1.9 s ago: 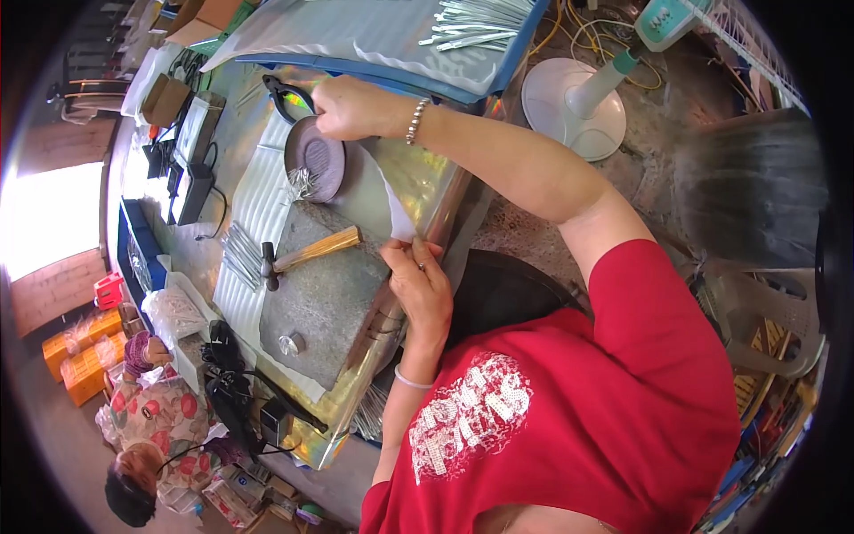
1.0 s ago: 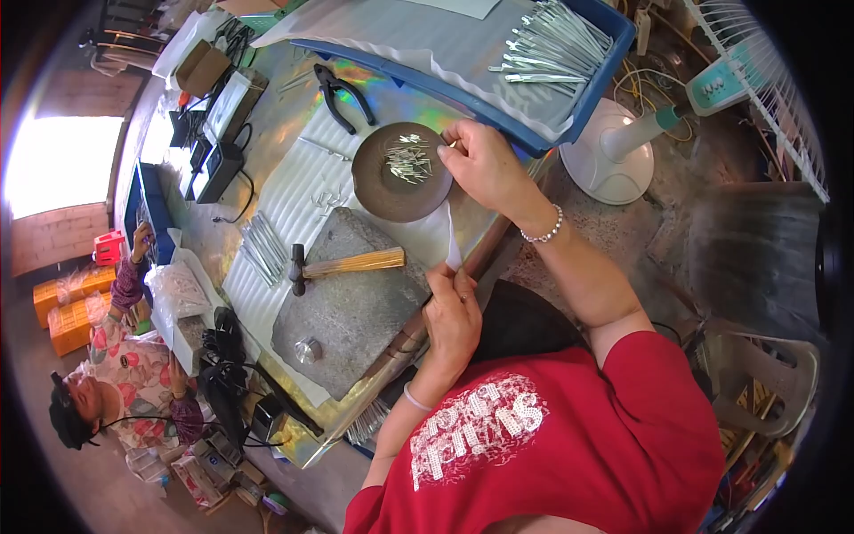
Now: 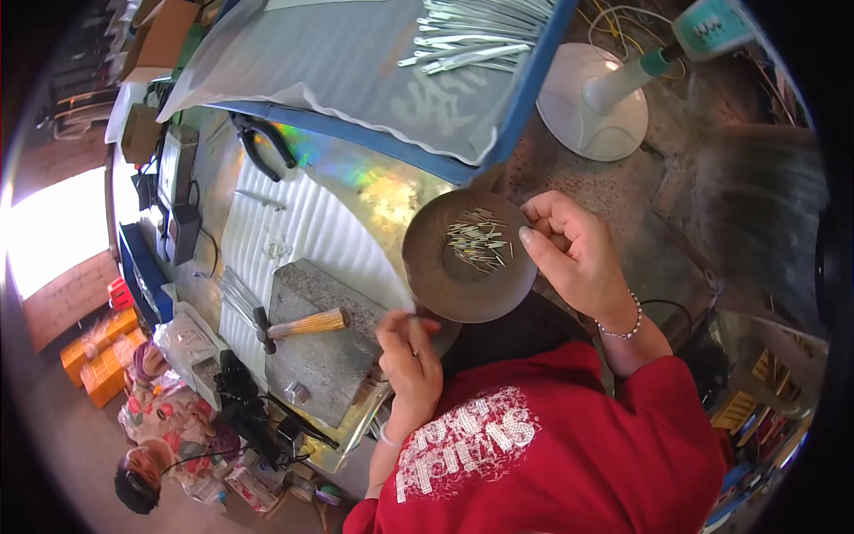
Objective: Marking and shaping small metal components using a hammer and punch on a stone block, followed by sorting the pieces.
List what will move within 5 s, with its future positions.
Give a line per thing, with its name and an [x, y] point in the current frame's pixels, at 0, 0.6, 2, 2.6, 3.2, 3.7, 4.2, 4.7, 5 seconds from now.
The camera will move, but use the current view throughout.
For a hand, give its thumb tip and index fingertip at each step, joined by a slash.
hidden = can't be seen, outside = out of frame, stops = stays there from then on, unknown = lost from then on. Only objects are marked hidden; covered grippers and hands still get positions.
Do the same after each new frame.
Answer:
round brown dish: [470, 255] [396, 316] [339, 361] [315, 391] [383, 262] [352, 182] [355, 179] [311, 234] [311, 234]
wooden-handled hammer: [296, 326] [296, 326] [296, 326] [296, 326] [296, 326] [260, 261] [250, 251] [299, 370] [335, 351]
left hand: [413, 328]/[406, 317] [359, 342]/[378, 334] [333, 398]/[306, 379] [309, 423]/[285, 399] [308, 361]/[304, 342] [236, 254]/[233, 262] [235, 248]/[237, 257] [306, 384]/[292, 373] [349, 394]/[340, 368]
right hand: [525, 234]/[525, 225] [425, 283]/[428, 273] [400, 286]/[387, 239] [407, 291]/[388, 267] [391, 236]/[378, 205] [358, 170]/[362, 144] [368, 174]/[371, 141] [335, 282]/[316, 257] [309, 293]/[291, 275]

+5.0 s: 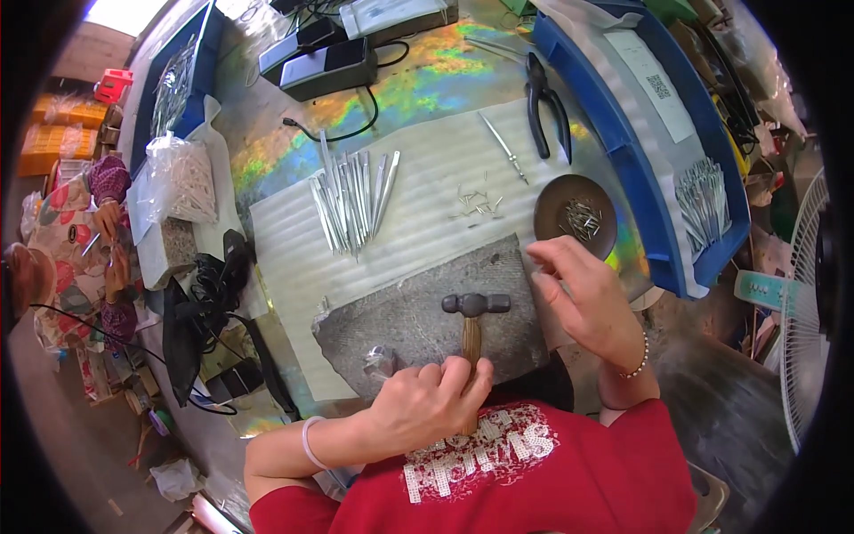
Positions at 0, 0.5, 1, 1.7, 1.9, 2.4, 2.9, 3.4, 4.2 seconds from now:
left hand: [458, 391]/[483, 362] [400, 400]/[418, 372] [400, 384]/[381, 356] [391, 369]/[377, 359] [386, 366]/[373, 360] [382, 362]/[374, 359] stops
right hand: [543, 281]/[537, 252] [509, 212]/[513, 209] [550, 202]/[552, 195] [513, 193]/[516, 191] [561, 201]/[562, 198] [511, 205]/[511, 199] [498, 202]/[501, 198] [501, 201]/[503, 195] [521, 191]/[519, 181]

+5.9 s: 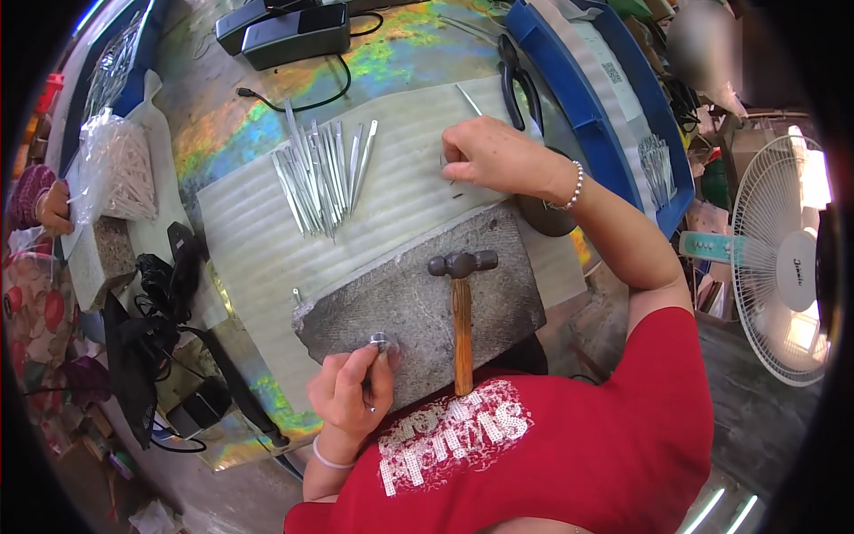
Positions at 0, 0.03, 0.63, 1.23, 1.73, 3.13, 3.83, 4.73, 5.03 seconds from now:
small metal clippings: [447, 170] [448, 170] [460, 172] [460, 172] [460, 172] [453, 174] [460, 186] [460, 186] [448, 188]
right hand: [451, 176]/[467, 160] [454, 174]/[466, 160] [516, 160]/[521, 152] [500, 152]/[499, 144] [507, 179]/[506, 167] [460, 163]/[462, 154] [475, 161]/[481, 152] [479, 185]/[477, 169] [462, 192]/[459, 174]

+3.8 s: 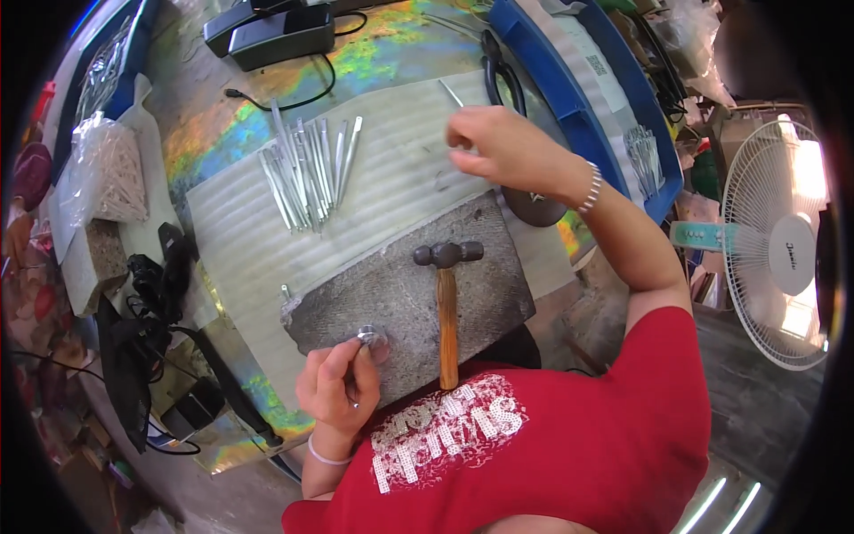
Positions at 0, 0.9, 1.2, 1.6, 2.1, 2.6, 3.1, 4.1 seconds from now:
black pliers: [499, 71] [499, 71] [499, 71] [499, 71] [499, 71] [499, 71] [498, 39] [443, 22]
small metal clippings: [446, 180] [446, 180] [435, 181] [482, 182] [536, 186] hidden hidden hidden
right hand: [460, 154]/[467, 144] [466, 178]/[463, 162] [449, 186]/[445, 167] [448, 177]/[443, 167] [549, 177]/[551, 168] [482, 120]/[482, 106] [471, 89]/[494, 63] [462, 46]/[467, 28]

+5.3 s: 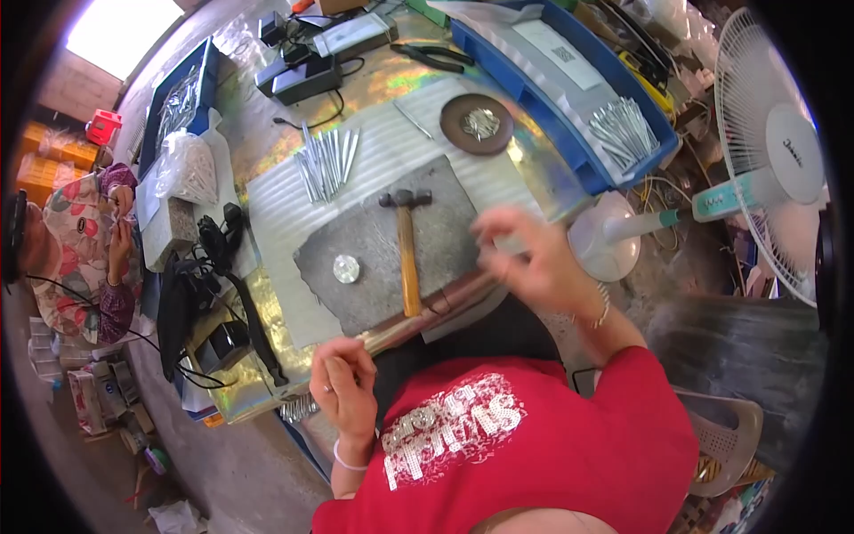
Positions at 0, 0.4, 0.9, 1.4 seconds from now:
wooden-handled hammer: [407, 247] [407, 247] [406, 243] [446, 208]
left hand: [329, 355]/[353, 343] [412, 363]/[428, 324] [338, 314]/[360, 295] [317, 328]/[308, 297]
right hand: [487, 267]/[485, 225] [419, 358]/[404, 322] [411, 296]/[406, 260] [460, 224]/[452, 199]

